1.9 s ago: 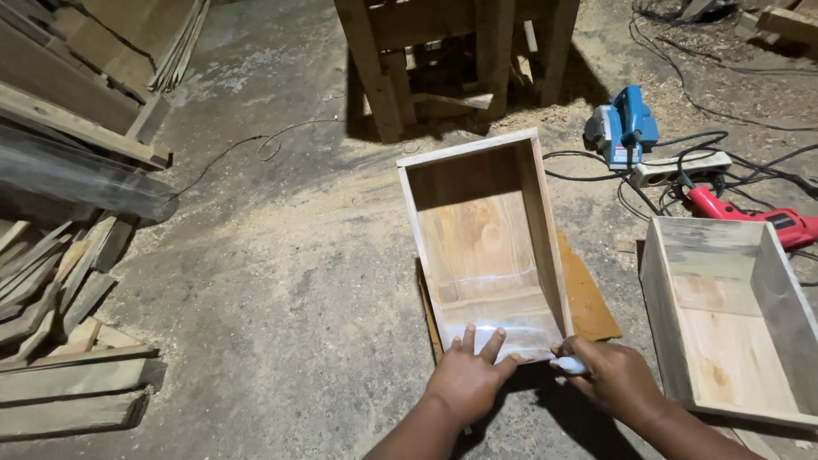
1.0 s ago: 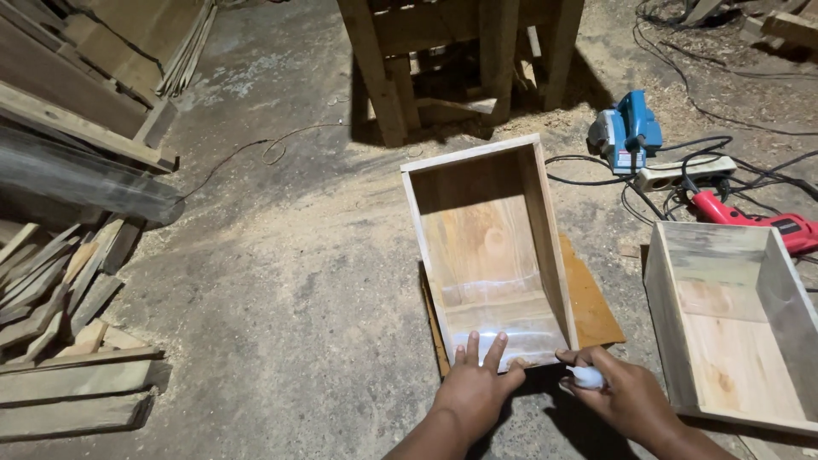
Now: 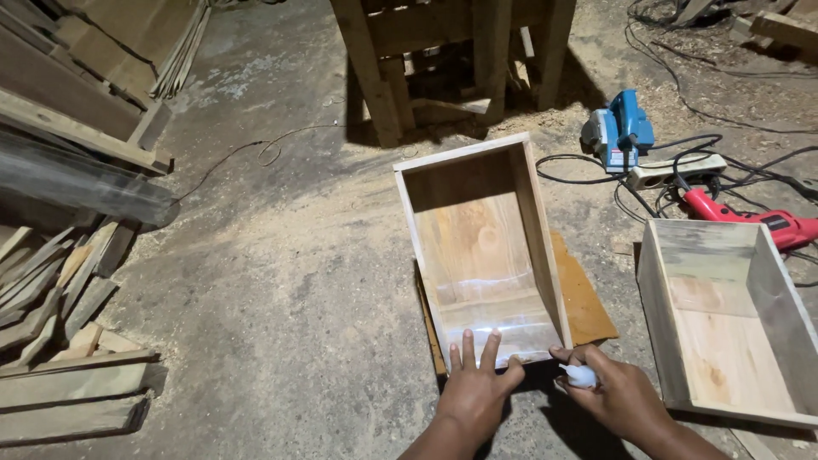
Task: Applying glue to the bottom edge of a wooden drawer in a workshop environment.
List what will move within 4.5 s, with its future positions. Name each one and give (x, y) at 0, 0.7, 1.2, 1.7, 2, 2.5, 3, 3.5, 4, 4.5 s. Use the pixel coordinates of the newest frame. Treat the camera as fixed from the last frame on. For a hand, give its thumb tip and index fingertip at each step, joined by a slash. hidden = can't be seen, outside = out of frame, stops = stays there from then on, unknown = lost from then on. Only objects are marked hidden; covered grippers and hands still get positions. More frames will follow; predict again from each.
small white glue bottle: (579, 376) (584, 378) (588, 378) (624, 377) (621, 381) (614, 382) (599, 381) stops
left hand: (493, 396)/(516, 363) (497, 391)/(523, 353) (523, 383)/(520, 353) (547, 364)/(525, 359) (553, 368)/(527, 347) (554, 366)/(532, 343) (550, 362)/(532, 337) (538, 364)/(529, 339) stops
right hand: (568, 390)/(579, 372) (565, 392)/(583, 375) (566, 394)/(586, 378) (596, 386)/(612, 371) (594, 392)/(609, 374) (590, 393)/(604, 373) (601, 400)/(594, 368) stops

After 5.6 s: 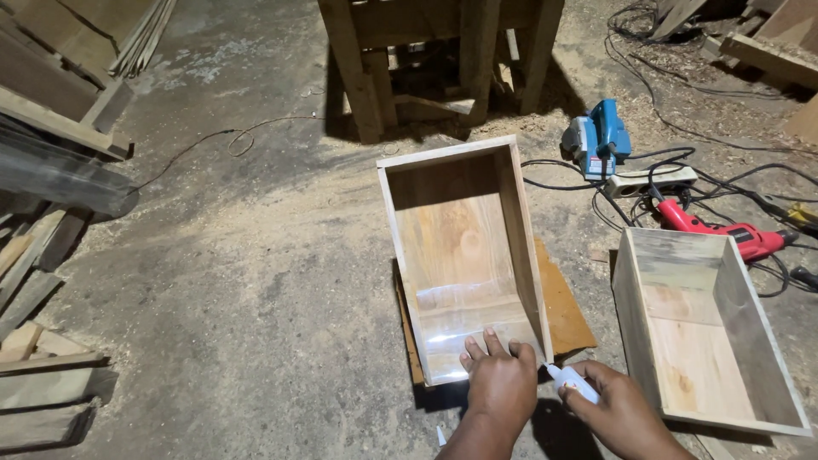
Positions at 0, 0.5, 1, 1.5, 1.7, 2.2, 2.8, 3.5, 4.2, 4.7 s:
small white glue bottle: (571, 383) (571, 383) (570, 380) (567, 380) (562, 380) (563, 380) (566, 382) (576, 390) (587, 377) (585, 364)
left hand: (515, 376)/(510, 345) (517, 375)/(510, 344) (517, 374)/(510, 344) (512, 369)/(508, 341) (506, 369)/(504, 341) (506, 367)/(503, 343) (509, 366)/(504, 349) (518, 353)/(508, 341) (518, 357)/(508, 343) (520, 361)/(510, 348)
right hand: (568, 394)/(565, 383) (566, 392)/(563, 382) (566, 389)/(562, 386) (562, 386)/(555, 385) (559, 385)/(549, 386) (561, 384)/(552, 385) (563, 387)/(555, 384) (575, 397)/(572, 378) (576, 388)/(580, 364) (567, 374)/(565, 356)

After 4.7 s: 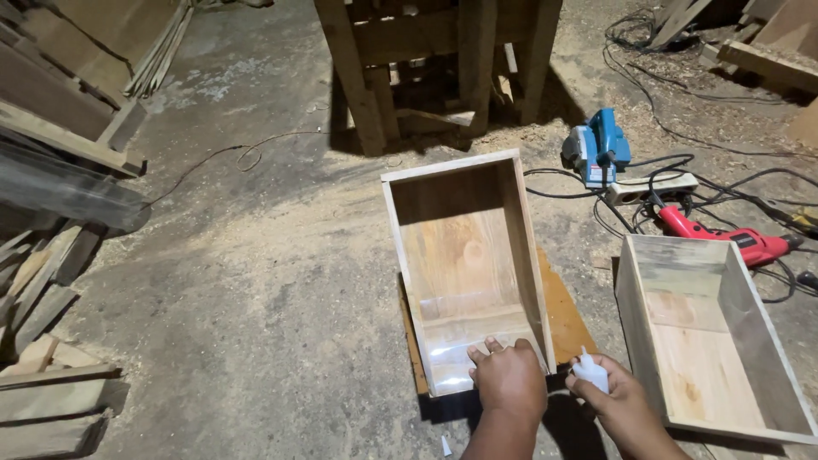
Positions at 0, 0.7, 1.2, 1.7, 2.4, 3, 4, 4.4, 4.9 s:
small white glue bottle: (591, 373) (583, 363) (565, 357) (560, 350) (560, 348) (559, 349) (562, 359) (559, 388) (547, 402)
left hand: (525, 370)/(515, 357) (518, 359)/(512, 353) (526, 363)/(512, 352) (509, 366)/(505, 362) (490, 367)/(496, 354) (473, 383)/(491, 359) (476, 382)/(491, 359) (472, 382)/(490, 356) (460, 395)/(472, 368)
right hand: (572, 383)/(570, 365) (559, 373)/(564, 361) (542, 366)/(554, 359) (539, 364)/(557, 351) (534, 366)/(554, 348) (537, 367)/(550, 347) (528, 378)/(552, 349) (542, 394)/(544, 379) (547, 411)/(534, 367)

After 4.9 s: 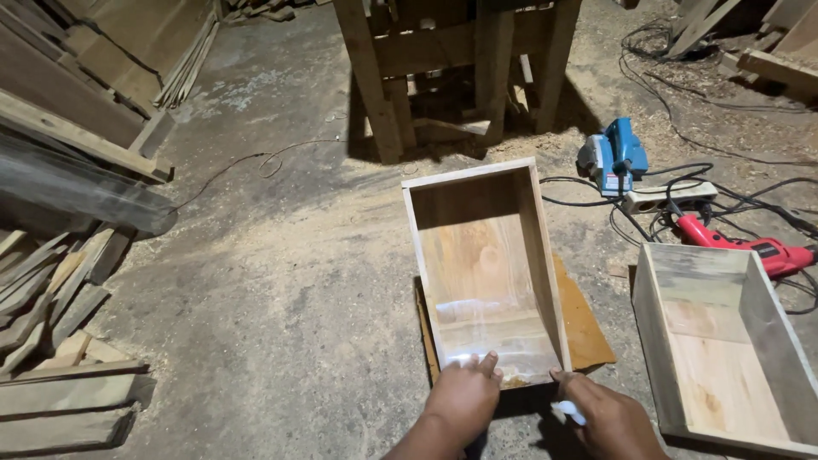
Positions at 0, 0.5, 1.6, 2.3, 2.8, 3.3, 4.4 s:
small white glue bottle: (570, 411) (569, 404) (586, 389) (567, 406) (547, 379) (514, 355) (539, 399)
left hand: (482, 401)/(493, 375) (456, 388)/(472, 374) (467, 387)/(474, 382) (465, 391)/(459, 395) (493, 404)/(482, 404) (485, 409)/(482, 377) (460, 390)/(470, 343)
right hand: (570, 421)/(557, 376) (577, 407)/(557, 374) (592, 390)/(572, 372) (547, 423)/(546, 408) (526, 391)/(529, 382) (512, 376)/(502, 355) (526, 422)/(522, 401)

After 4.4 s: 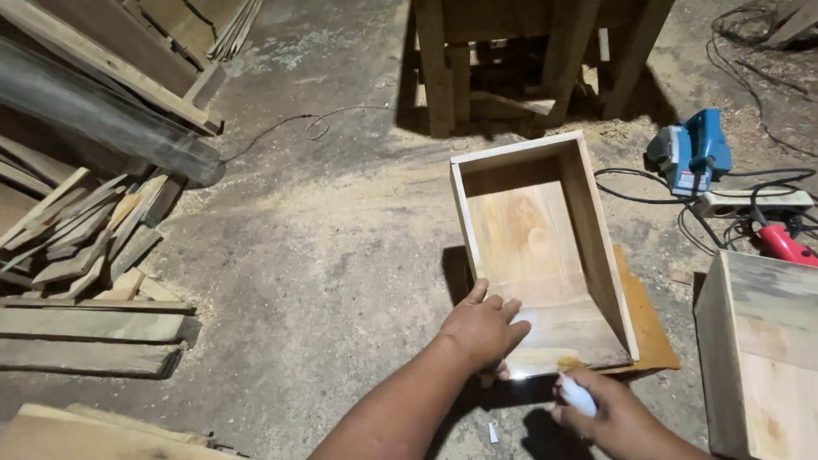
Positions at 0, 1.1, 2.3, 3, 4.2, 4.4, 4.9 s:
small white glue bottle: (576, 396) (566, 416) (596, 379) (592, 382) (579, 378) stops
clear plastic sheet: (556, 332) (558, 331) (552, 314) (542, 321) (536, 320) (533, 319) (541, 319)
left hand: (496, 375)/(511, 330) (487, 375)/(482, 371) (494, 356)/(488, 348) (475, 367)/(475, 367) (473, 377)/(473, 367) (453, 388)/(466, 366) (483, 373)/(479, 358)
right hand: (561, 416)/(558, 396) (553, 436)/(547, 412) (575, 393)/(566, 340) (573, 396)/(563, 343) (569, 399)/(548, 341) (567, 395)/(547, 340) (567, 393)/(549, 343)

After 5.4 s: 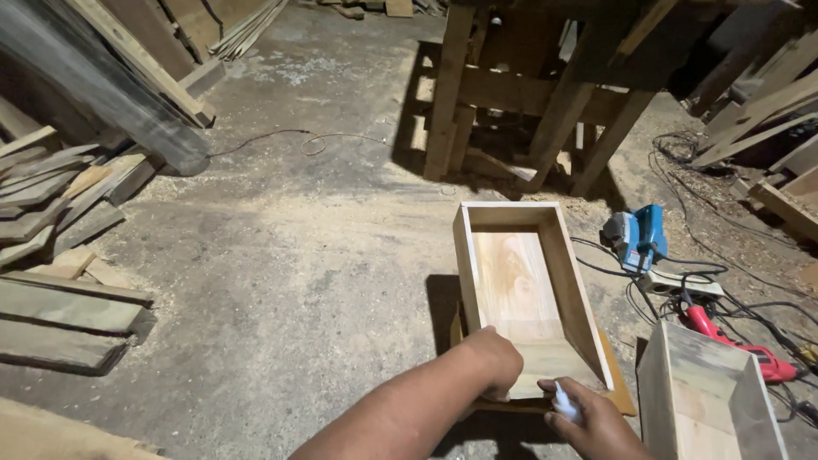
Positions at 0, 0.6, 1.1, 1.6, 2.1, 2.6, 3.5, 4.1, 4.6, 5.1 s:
small white glue bottle: (565, 405) (565, 415) (565, 412) (565, 406) (548, 358) (544, 345) (524, 348) (517, 331) (521, 356) (520, 359)
left hand: (491, 391)/(489, 383) (485, 390)/(487, 391) (481, 392)/(485, 394) (478, 396)/(483, 399) (504, 389)/(491, 366) (479, 375)/(468, 368) (469, 383)/(486, 378) (463, 389)/(470, 381) (475, 385)/(479, 371) (466, 390)/(467, 375)
right hand: (555, 421)/(544, 389) (556, 430)/(541, 395) (553, 428)/(543, 393) (553, 421)/(545, 393) (533, 372)/(533, 354) (524, 363)/(536, 357) (519, 375)/(515, 359) (509, 353)/(511, 343) (527, 384)/(513, 363) (524, 387)/(523, 371)

